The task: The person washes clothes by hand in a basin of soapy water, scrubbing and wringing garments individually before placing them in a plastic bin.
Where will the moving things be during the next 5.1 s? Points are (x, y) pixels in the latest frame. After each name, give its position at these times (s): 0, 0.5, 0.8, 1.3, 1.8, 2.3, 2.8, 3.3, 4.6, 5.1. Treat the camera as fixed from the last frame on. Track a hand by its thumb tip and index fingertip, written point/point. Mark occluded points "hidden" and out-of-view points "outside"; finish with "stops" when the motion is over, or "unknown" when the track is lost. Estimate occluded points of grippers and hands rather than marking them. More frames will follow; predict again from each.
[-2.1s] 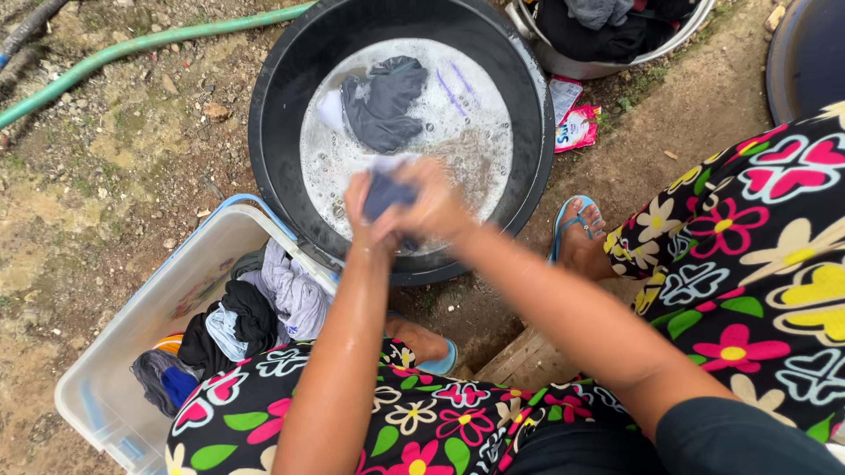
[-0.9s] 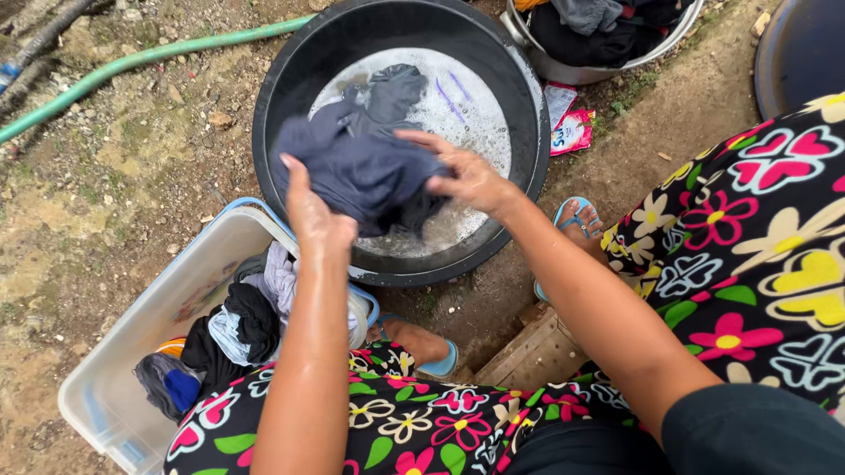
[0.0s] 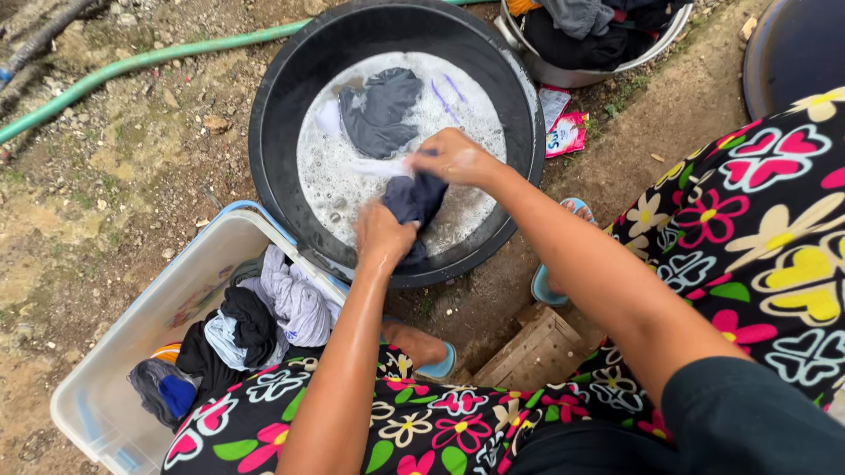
navy blue garment: (413, 202) (400, 183) (410, 202) (410, 221) (383, 182) (399, 235) (384, 188) (402, 203) (381, 184) (412, 227)
left hand: (418, 215)/(388, 191) (329, 149)/(351, 145) (353, 189)/(381, 187) (394, 185)/(403, 198) (304, 165)/(339, 160) (361, 190)/(382, 185) (349, 149)/(360, 147) (361, 199)/(376, 186) (298, 158)/(325, 149) (362, 188)/(378, 183)
right hand: (406, 165)/(418, 167) (434, 178)/(422, 152) (361, 232)/(359, 221) (376, 166)/(373, 155) (425, 178)/(402, 143) (347, 178)/(357, 192) (396, 190)/(394, 187) (364, 244)/(365, 230) (435, 179)/(416, 142) (347, 205)/(361, 206)

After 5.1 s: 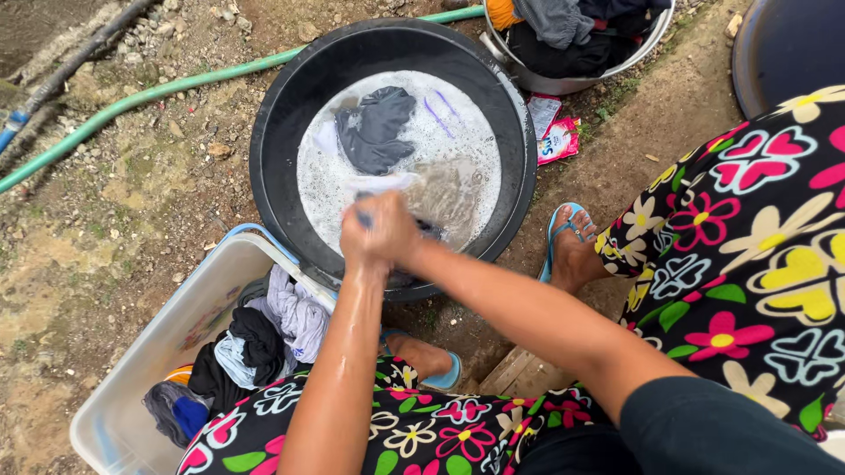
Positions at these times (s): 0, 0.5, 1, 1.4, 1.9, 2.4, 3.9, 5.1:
navy blue garment: (407, 237) (391, 195) (373, 204) (415, 215) (421, 214) (378, 196) (401, 191) (433, 200)
left hand: (356, 202)/(372, 196) (395, 190)/(395, 199) (313, 194)/(345, 185) (357, 198)/(384, 192) (415, 228)/(378, 198) (295, 186)/(327, 176) (372, 191)/(390, 186) (370, 199)/(389, 195)
right hand: (339, 219)/(354, 219) (394, 150)/(380, 129) (372, 243)/(364, 227) (344, 219)/(369, 226) (380, 219)/(391, 207) (413, 188)/(396, 162) (344, 216)/(345, 209) (358, 218)/(367, 215)

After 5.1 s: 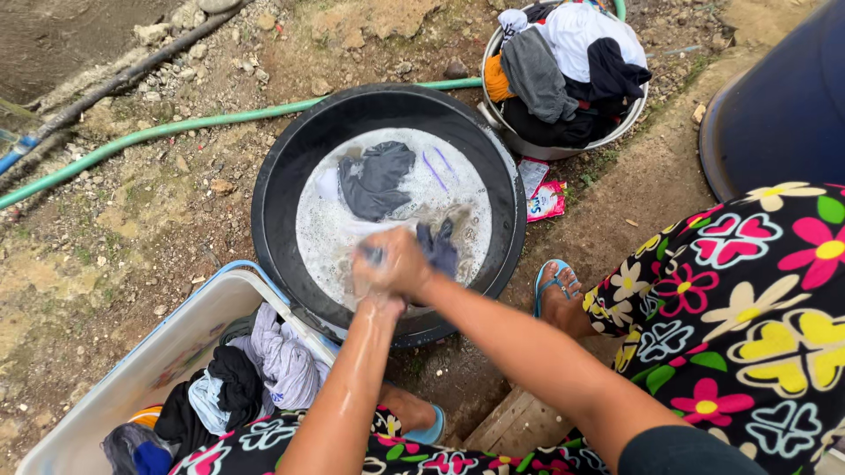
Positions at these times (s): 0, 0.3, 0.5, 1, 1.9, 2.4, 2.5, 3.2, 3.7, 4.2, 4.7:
navy blue garment: (425, 251) (391, 262) (401, 264) (397, 248) (392, 232) (368, 229) (367, 242) (390, 283) (392, 270) (380, 268) (393, 189)
left hand: (363, 244)/(382, 242) (368, 238)/(382, 239) (403, 251)/(394, 251) (376, 218)/(373, 223) (383, 231)/(390, 234) (293, 205)/(320, 196) (305, 224)/(337, 214) (369, 263)/(382, 257) (347, 311)/(336, 304) (396, 291)/(360, 265) (396, 242)/(378, 226)
right hand: (352, 264)/(360, 262) (366, 267)/(379, 269) (404, 227)/(410, 221) (414, 248)/(407, 224) (370, 189)/(380, 183) (412, 252)/(404, 227) (406, 258)/(391, 219) (390, 238)/(404, 225) (426, 261)/(429, 243) (392, 260)/(404, 250) (407, 157)/(399, 146)

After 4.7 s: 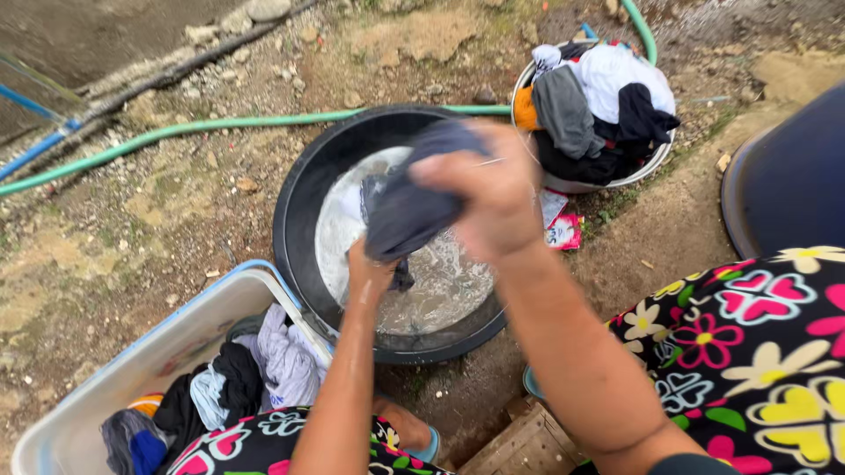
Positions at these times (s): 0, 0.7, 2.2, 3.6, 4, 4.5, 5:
navy blue garment: (416, 198) (440, 250) (401, 303) (244, 385) (230, 392) stops
teal and olive garment: hidden hidden hidden hidden hidden (395, 315) (417, 266)
left hand: (410, 248)/(393, 231) (458, 260)/(447, 235) (384, 244)/(384, 247) (311, 342)/(290, 332) (340, 310)/(332, 305) (373, 318)/(364, 293) (384, 264)/(388, 255)
right hand: (440, 174)/(433, 162) (431, 223)/(408, 228) (406, 346)/(383, 330) (422, 323)/(417, 299) (426, 327)/(428, 313) (396, 300)/(393, 298) (404, 231)/(401, 228)

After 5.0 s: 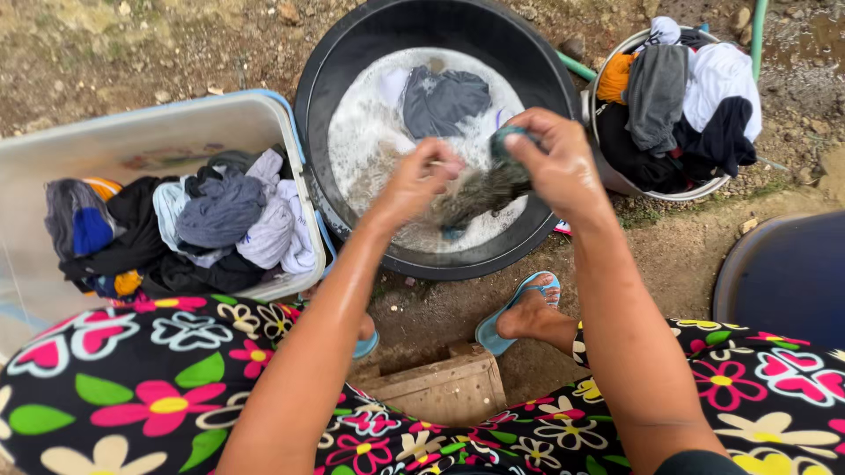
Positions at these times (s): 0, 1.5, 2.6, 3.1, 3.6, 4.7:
teal and olive garment: (486, 185) (470, 202) (447, 187) (479, 197) (453, 158) (441, 212)
left hand: (450, 166)/(452, 161) (464, 157)/(476, 167) (436, 153)/(449, 160) (471, 191)/(467, 165) (439, 96)/(440, 91) (444, 157)/(447, 168)
right hand: (504, 141)/(501, 136) (482, 115)/(488, 147) (432, 182)/(440, 202) (454, 155)/(473, 151) (501, 192)/(492, 176) (445, 171)/(444, 175)

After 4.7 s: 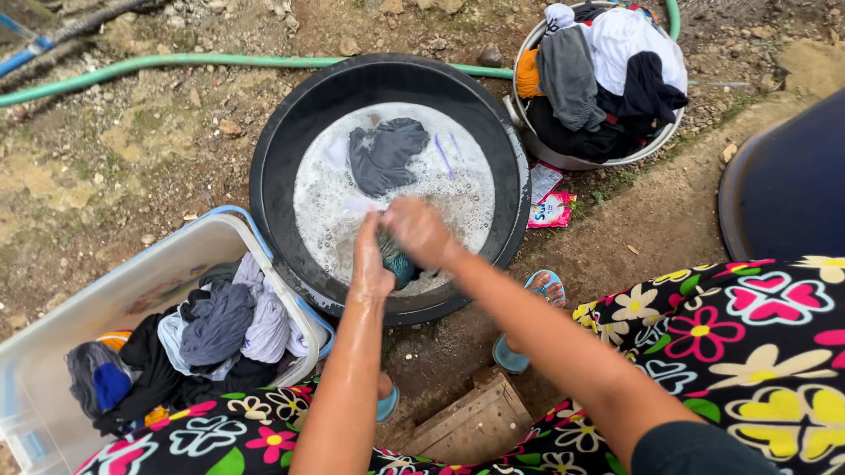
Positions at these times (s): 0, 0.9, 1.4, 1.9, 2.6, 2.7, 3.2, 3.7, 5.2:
teal and olive garment: (396, 257) (397, 248) (399, 246) (410, 222) (433, 225) (431, 226) (402, 214) (392, 208) (417, 218)
left hand: (375, 210)/(391, 214) (357, 222)/(381, 221) (372, 217)/(390, 220) (293, 172)/(293, 190) (433, 232)/(420, 207) (427, 222)/(419, 204) (408, 216)/(407, 215) (299, 178)/(333, 176) (364, 213)/(400, 195)
right hand: (384, 220)/(386, 224) (356, 264)/(358, 262) (394, 200)/(411, 202) (458, 216)/(451, 210) (424, 209)/(435, 194) (414, 206)/(425, 199) (414, 191)/(424, 177) (439, 209)/(439, 190) (366, 242)/(381, 243)

